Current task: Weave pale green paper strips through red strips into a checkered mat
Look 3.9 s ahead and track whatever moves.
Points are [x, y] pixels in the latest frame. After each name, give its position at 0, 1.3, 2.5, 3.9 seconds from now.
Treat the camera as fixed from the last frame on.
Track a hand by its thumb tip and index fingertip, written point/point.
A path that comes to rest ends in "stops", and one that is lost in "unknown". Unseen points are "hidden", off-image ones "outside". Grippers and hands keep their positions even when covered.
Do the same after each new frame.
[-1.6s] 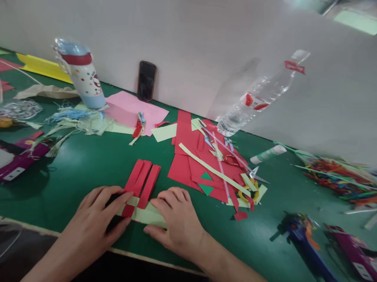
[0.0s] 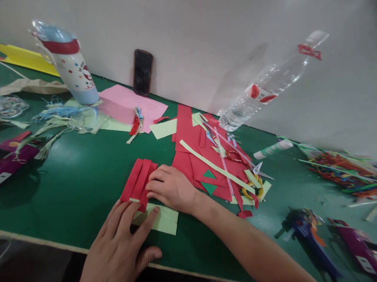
left hand: [154, 240]/[157, 211] [164, 242]/[172, 221] [169, 245]/[173, 221] [131, 219]/[142, 205]
right hand: [144, 194]/[148, 189] [118, 184]/[110, 168] [142, 203]/[140, 196] [147, 239]/[151, 208]

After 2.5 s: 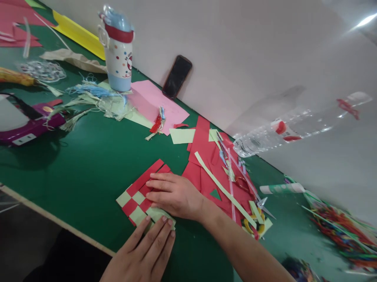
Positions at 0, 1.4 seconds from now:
left hand: [167, 258]/[175, 234] [136, 219]/[148, 207]
right hand: [151, 206]/[148, 197] [147, 245]/[156, 213]

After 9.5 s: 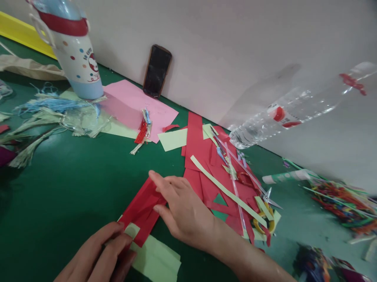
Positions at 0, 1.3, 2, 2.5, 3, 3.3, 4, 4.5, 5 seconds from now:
red and pale green woven paper mat: [141, 233] [139, 226] [143, 232] [144, 232] [144, 236] [142, 237] [143, 234] [142, 235] [139, 241]
right hand: [158, 202]/[149, 172] [154, 214]/[144, 213] outside/[160, 248] outside/[158, 270] outside/[148, 277] outside/[149, 280] [152, 241]/[149, 208] unknown

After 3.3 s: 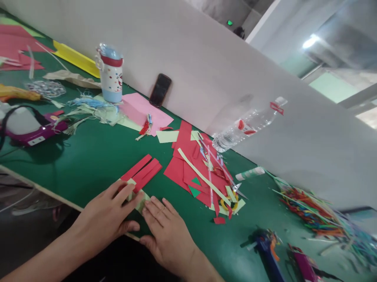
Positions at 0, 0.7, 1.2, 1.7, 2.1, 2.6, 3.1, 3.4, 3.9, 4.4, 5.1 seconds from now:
left hand: [136, 214]/[143, 195] [143, 225]/[144, 196] [144, 226]/[144, 195] [155, 248]/[155, 210] [150, 247]/[154, 213] [124, 181]/[125, 167] [130, 191]/[145, 189] [131, 193]/[144, 187] [122, 210]/[135, 197] [128, 222]/[139, 200] [133, 225]/[140, 202]
right hand: [139, 241]/[140, 211] [145, 189]/[145, 172] unknown

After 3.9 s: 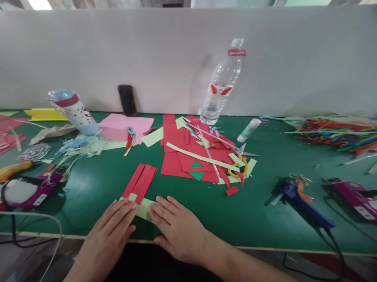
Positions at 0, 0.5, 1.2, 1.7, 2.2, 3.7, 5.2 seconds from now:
left hand: [131, 223]/[138, 207] [143, 230]/[144, 207] [147, 232]/[145, 208] [153, 229]/[155, 212] [157, 226]/[157, 209] [154, 220]/[157, 211] [149, 232]/[154, 219]
right hand: [152, 241]/[148, 213] [153, 232]/[148, 209] [145, 200]/[140, 195] [149, 195]/[140, 195] [149, 195]/[139, 195] [134, 191]/[126, 191] [140, 194]/[138, 195]

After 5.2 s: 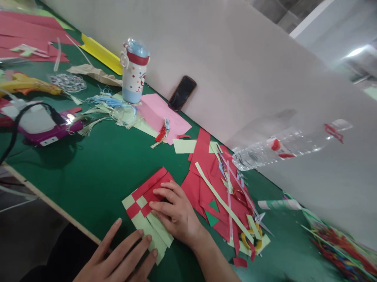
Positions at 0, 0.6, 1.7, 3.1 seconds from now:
long pale green paper strip: [222, 204] [222, 204] [214, 193] [229, 198]
left hand: [147, 271]/[156, 253] [139, 235]/[148, 218] [131, 241]/[143, 215] unknown
right hand: [153, 209]/[149, 207] [153, 209]/[150, 205] [226, 205]/[222, 194] [237, 206]/[229, 200]

